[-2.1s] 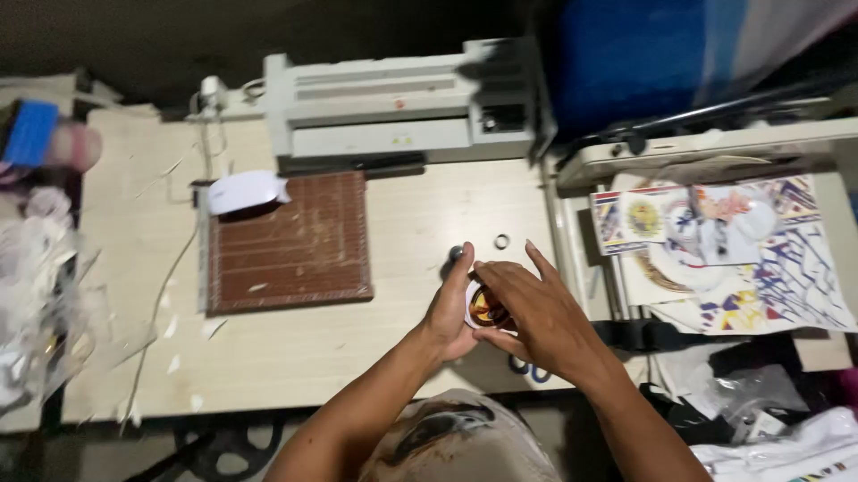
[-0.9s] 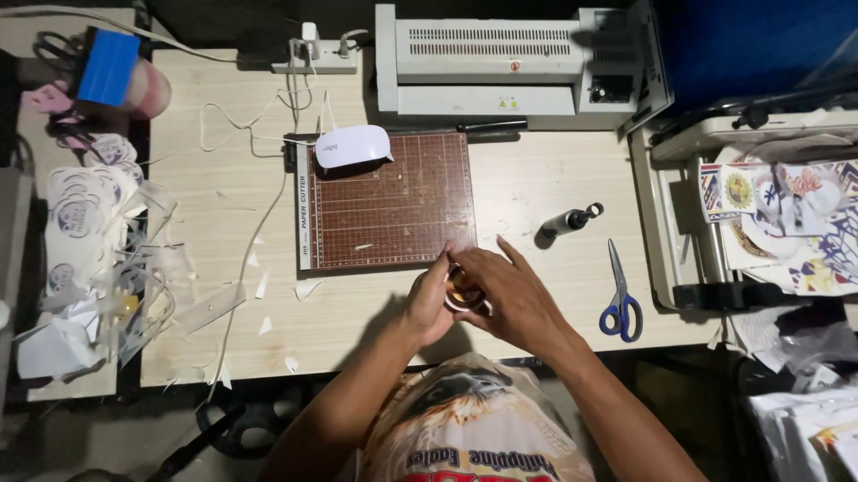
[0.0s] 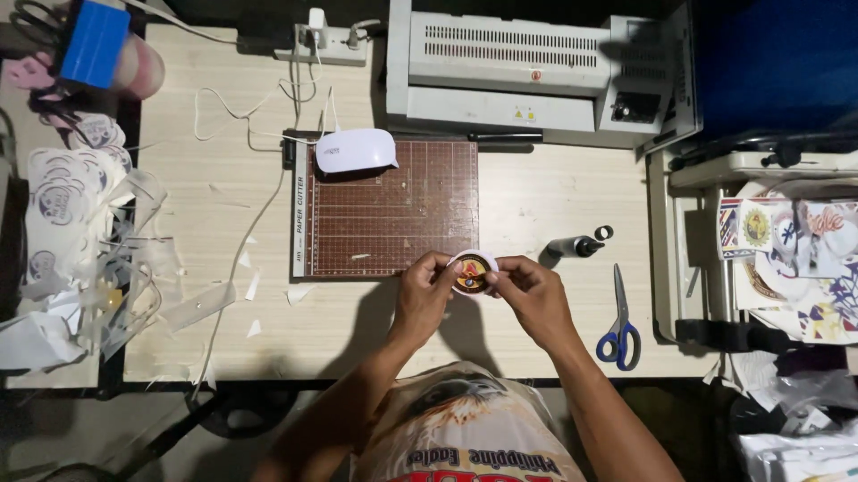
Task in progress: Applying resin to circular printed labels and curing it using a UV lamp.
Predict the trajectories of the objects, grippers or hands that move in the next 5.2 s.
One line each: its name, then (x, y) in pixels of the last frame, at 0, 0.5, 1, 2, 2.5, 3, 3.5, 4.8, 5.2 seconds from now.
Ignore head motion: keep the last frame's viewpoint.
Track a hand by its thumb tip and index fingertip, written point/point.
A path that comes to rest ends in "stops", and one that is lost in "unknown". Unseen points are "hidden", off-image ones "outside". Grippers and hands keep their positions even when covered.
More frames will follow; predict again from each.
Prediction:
stack of round printed labels: (471, 273) (469, 292) (458, 290) (460, 191) (442, 180) stops
round printed eagle label: hidden hidden hidden hidden (458, 177) (447, 234) (463, 268) (461, 272) (461, 275)
left hand: (460, 265)/(461, 272) (446, 278)/(465, 279) (443, 282)/(451, 283) (435, 290)/(440, 287) (423, 286)/(428, 283) (431, 233)/(431, 230) (430, 262)/(443, 261) (434, 267)/(447, 271) (428, 277)/(447, 278)
right hand: (489, 280)/(492, 262) (498, 281)/(486, 285) (481, 285)/(474, 287) (473, 186)/(483, 184) (462, 174)/(472, 175) (460, 230)/(466, 234) (491, 252)/(484, 261) (507, 250)/(480, 263) (491, 262)/(481, 273)

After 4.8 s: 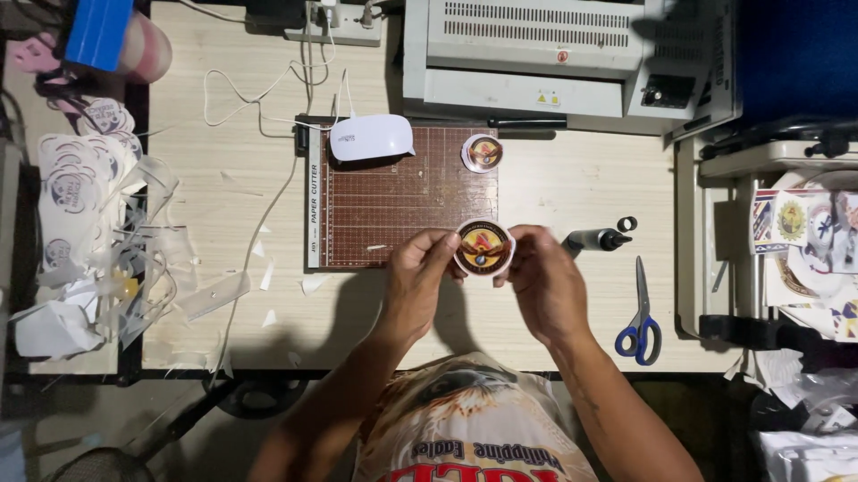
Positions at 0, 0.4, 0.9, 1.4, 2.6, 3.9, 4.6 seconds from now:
left hand: (455, 239)/(466, 244) (451, 248)/(469, 251) (468, 255)/(474, 258) (464, 256)/(469, 256) (453, 237)/(463, 240) (390, 171)/(372, 135) (378, 174)/(373, 121)
right hand: (537, 232)/(505, 241) (514, 241)/(502, 251) (515, 230)/(506, 236) (514, 232)/(502, 242) (507, 246)/(500, 257) (520, 240)/(513, 249) (518, 243)/(509, 252)

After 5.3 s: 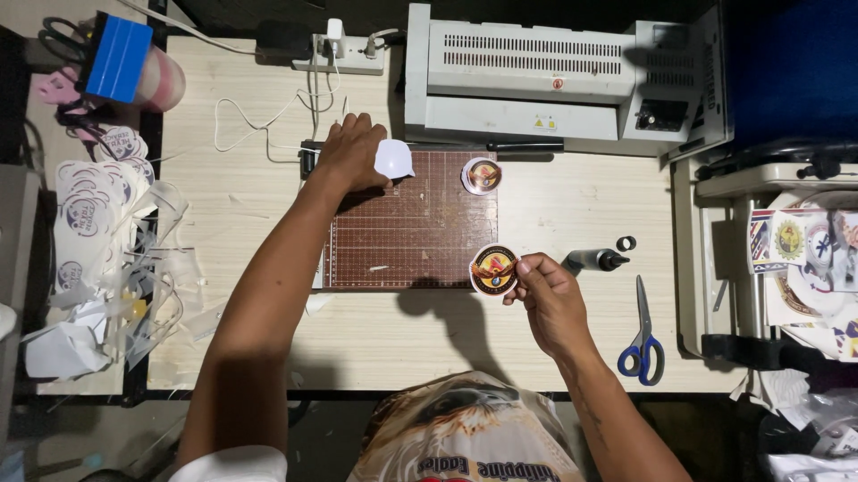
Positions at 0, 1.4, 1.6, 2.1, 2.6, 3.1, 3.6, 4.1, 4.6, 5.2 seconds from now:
round printed eagle label: (493, 270) (480, 270) (481, 268) (475, 277) (485, 272) (479, 263) (469, 246) stops
left hand: (386, 192)/(380, 145) (452, 261)/(473, 264) (451, 260)/(463, 259) (447, 261)/(468, 256) (450, 263)/(458, 262) (448, 255)/(455, 258) (451, 291)/(450, 267) (460, 296)/(454, 258) stops
right hand: (524, 263)/(516, 272) (509, 260)/(492, 271) (513, 263)/(499, 266) (502, 273)/(492, 276) (518, 266)/(509, 269) (508, 254)/(501, 260) (490, 252)/(494, 241) (478, 269)/(484, 250) (481, 275)/(486, 254) (561, 281)/(612, 269)

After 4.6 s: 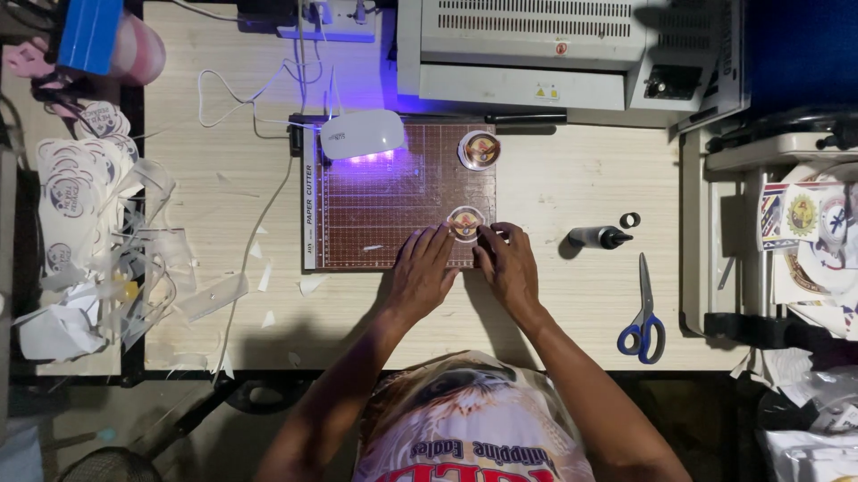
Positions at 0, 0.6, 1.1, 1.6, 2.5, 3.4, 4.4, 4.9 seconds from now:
black resin bottle: (597, 237) (597, 237) (601, 238) (540, 282) (531, 296) (519, 255) (500, 187) (490, 191)
small black nozzle cap: (626, 237) (626, 237) (626, 234) (540, 267) (443, 250) hidden hidden hidden
left hand: (458, 272)/(450, 233) (459, 271)/(452, 233) (455, 271)/(450, 234) (530, 268)/(538, 238) (456, 219)/(450, 220) (528, 269)/(505, 233) (434, 266)/(432, 252) (453, 274)/(451, 240)
right hand: (479, 249)/(484, 228) (561, 255)/(614, 242) (573, 242)/(590, 230) (514, 294)/(531, 262) (503, 302)/(521, 269) (553, 255)/(514, 236) (502, 186)/(506, 188) (489, 194)/(499, 191)

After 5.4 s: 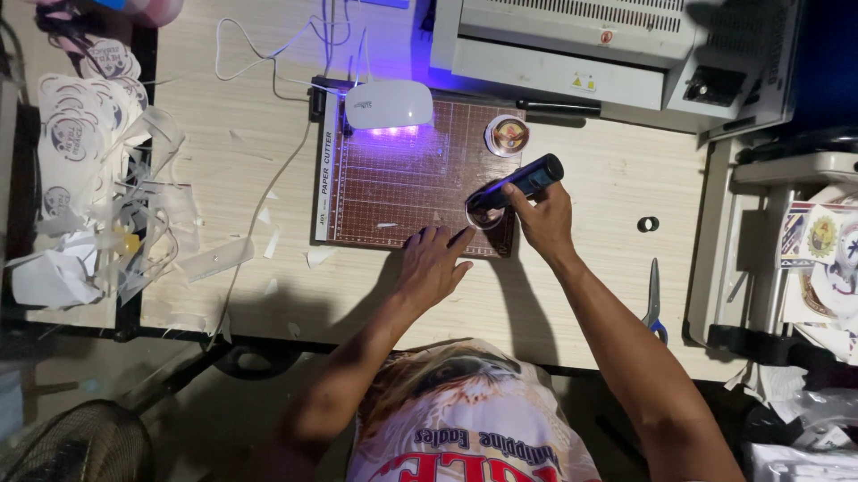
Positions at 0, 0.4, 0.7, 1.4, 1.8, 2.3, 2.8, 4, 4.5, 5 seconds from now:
black resin bottle: (520, 183) (519, 182) (518, 182) (517, 181) (518, 180) (518, 180) (522, 175) (543, 170) (549, 174) (553, 179)
right hand: (506, 187)/(520, 186) (506, 186)/(519, 184) (505, 186)/(518, 185) (504, 187)/(513, 187) (505, 185)/(516, 184) (504, 184)/(514, 186) (507, 180)/(520, 182) (529, 171)/(541, 173) (536, 175)/(547, 178) (539, 179)/(552, 182)

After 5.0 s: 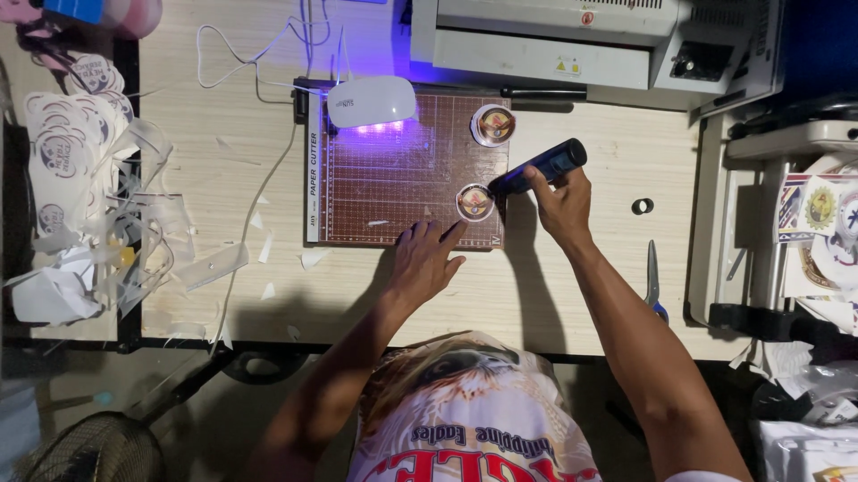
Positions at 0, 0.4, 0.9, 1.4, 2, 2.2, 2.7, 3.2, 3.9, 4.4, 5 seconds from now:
black resin bottle: (542, 167) (543, 174) (543, 180) (537, 187) (526, 190) (522, 189) (512, 188) (508, 183) (506, 175) (506, 170) (512, 165)
left hand: (462, 261)/(463, 220) (462, 261)/(463, 219) (461, 260)/(459, 218) (461, 258)/(449, 212) stops
right hand: (527, 169)/(542, 171) (528, 175)/(542, 178) (528, 182)/(541, 185) (523, 190)/(535, 193) (513, 193)/(523, 199) (508, 194)/(518, 199) (497, 191)/(506, 192) (493, 186)/(504, 187) (492, 176)/(504, 179) (491, 172)/(503, 173) (499, 167)/(509, 169)

